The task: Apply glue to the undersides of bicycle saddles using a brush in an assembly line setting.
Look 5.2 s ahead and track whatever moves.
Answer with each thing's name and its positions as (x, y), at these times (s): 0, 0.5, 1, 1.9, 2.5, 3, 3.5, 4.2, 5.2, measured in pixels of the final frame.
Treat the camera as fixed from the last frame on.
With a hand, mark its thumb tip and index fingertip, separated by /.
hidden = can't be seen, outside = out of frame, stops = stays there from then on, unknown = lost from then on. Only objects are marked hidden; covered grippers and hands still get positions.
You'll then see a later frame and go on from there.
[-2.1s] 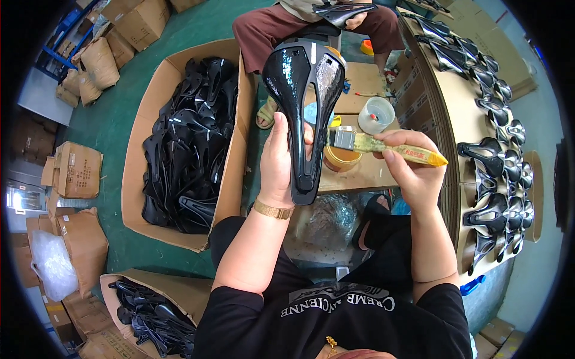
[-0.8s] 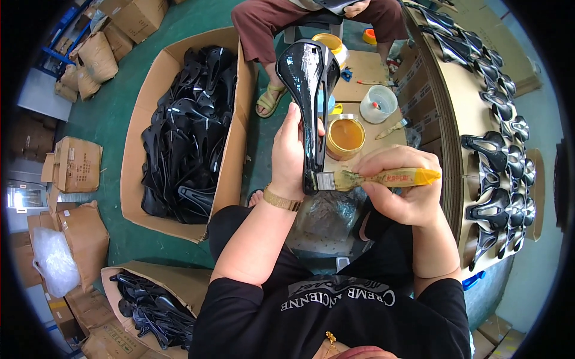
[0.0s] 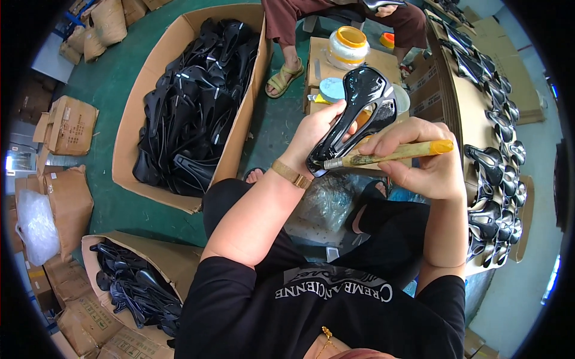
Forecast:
yellow-handled glue brush: (385, 154) (368, 174) (376, 168) (383, 183) (374, 181) (363, 158) (369, 136) (438, 96) (442, 125)
black bicycle saddle shell: (354, 118) (351, 131) (343, 131) (345, 127) (344, 128) (342, 134) (342, 144) (347, 146) (348, 122)
left hand: (339, 101)/(358, 114) (347, 105)/(363, 121) (333, 108)/(353, 118) (327, 101)/(349, 114) (330, 103)/(353, 111) (337, 111)/(360, 118) (339, 113)/(356, 125) (339, 121)/(352, 144) (320, 105)/(350, 111)
right hand: (386, 165)/(387, 151) (373, 183)/(362, 180) (385, 177)/(367, 171) (386, 186)/(382, 187) (377, 188)/(375, 186) (369, 174)/(372, 160) (375, 149)/(379, 138) (441, 108)/(439, 98) (452, 141)/(456, 125)

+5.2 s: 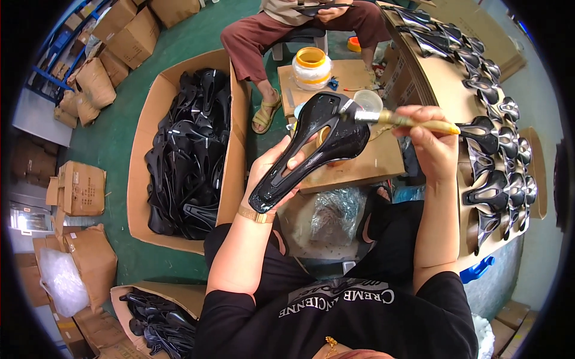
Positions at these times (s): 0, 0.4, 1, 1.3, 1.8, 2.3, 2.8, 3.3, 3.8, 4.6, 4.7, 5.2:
yellow-handled glue brush: (399, 119) (382, 163) (410, 122) (404, 131) (367, 145) (333, 177) (327, 191) (317, 201) (308, 193) (388, 143) (397, 142) (403, 102)
black bicycle saddle shell: (314, 145) (323, 148) (299, 132) (290, 123) (284, 118) (276, 120) (266, 122) (271, 115) (291, 119) (332, 157) (342, 138) (433, 79)
left hand: (284, 137)/(314, 134) (293, 138)/(322, 137) (267, 128)/(295, 120) (257, 127)/(282, 115) (256, 127)/(280, 116) (248, 126)/(269, 110) (244, 128)/(263, 112) (244, 126)/(263, 109) (256, 129)/(278, 113) (277, 143)/(308, 148) (273, 133)/(299, 133) (265, 126)/(285, 123)
right hand: (413, 131)/(414, 113) (386, 172)/(383, 162) (439, 109)/(423, 108) (408, 114)/(393, 111) (351, 139)/(347, 140) (312, 183)/(308, 167) (300, 206)/(285, 175) (294, 210)/(299, 202) (290, 201)/(293, 197) (369, 126)/(366, 135) (388, 112)/(382, 120) (423, 89)/(417, 88)

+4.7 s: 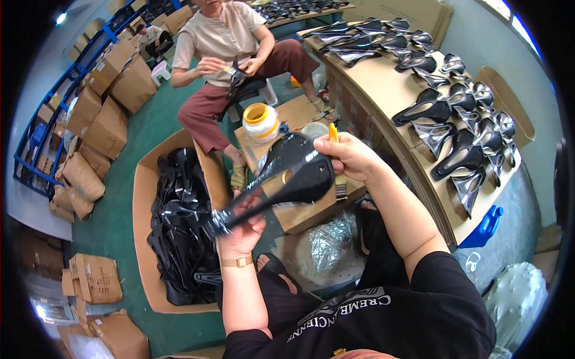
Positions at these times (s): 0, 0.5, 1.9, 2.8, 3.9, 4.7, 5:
yellow-handled glue brush: (337, 162) (343, 119) (364, 102) (349, 103) (342, 132) (311, 166) (321, 149)
black bicycle saddle shell: (280, 182) (356, 86) hidden hidden (387, 92) stops
black bicycle saddle shell: hidden hidden hidden (212, 262) (270, 180) (221, 178) (221, 178)
left hand: (236, 195)/(257, 188) (230, 191)/(244, 183) (166, 211)/(184, 218) (211, 271)/(211, 272) (217, 188)/(251, 171) (192, 193)/(212, 173) (201, 189)/(214, 171)
right hand: (317, 141)/(317, 149) (356, 98)/(352, 100) (385, 97)/(366, 95) (370, 92)/(351, 94) (319, 124)/(318, 138) (311, 171)/(309, 169) (325, 147)/(324, 142)

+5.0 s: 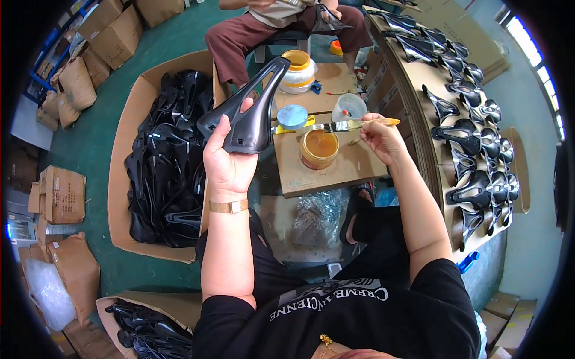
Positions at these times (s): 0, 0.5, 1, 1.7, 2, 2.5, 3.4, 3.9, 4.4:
yellow-handled glue brush: (359, 124) (365, 113) (349, 141) (368, 126) (358, 140) (356, 144) (344, 152) (358, 155) (360, 141)
black bicycle saddle shell: (248, 111) (252, 107) (293, 117) (290, 120) (289, 120) (296, 125) (310, 142) (313, 150) (308, 162)
left hand: (221, 116)/(241, 101) (227, 116)/(248, 99) (256, 123)/(289, 109) (253, 131)/(281, 112) (254, 132)/(280, 111) (253, 127)/(288, 111) (251, 126)/(299, 116) (261, 120)/(310, 118) (261, 130)/(314, 132)
right hand: (364, 124)/(364, 118) (378, 111)/(375, 114) (363, 145)/(363, 132) (360, 137)/(364, 126) (350, 151)/(355, 142) (353, 158)/(351, 146) (344, 158)/(345, 142) (357, 164)/(356, 151) (356, 149)/(360, 133)

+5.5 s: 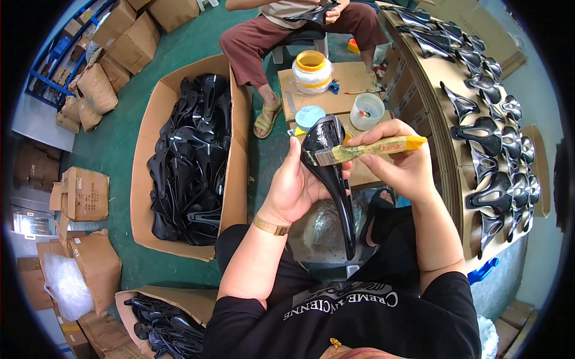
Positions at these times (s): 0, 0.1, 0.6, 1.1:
yellow-handled glue brush: (367, 149) (365, 151) (379, 155) (372, 152)

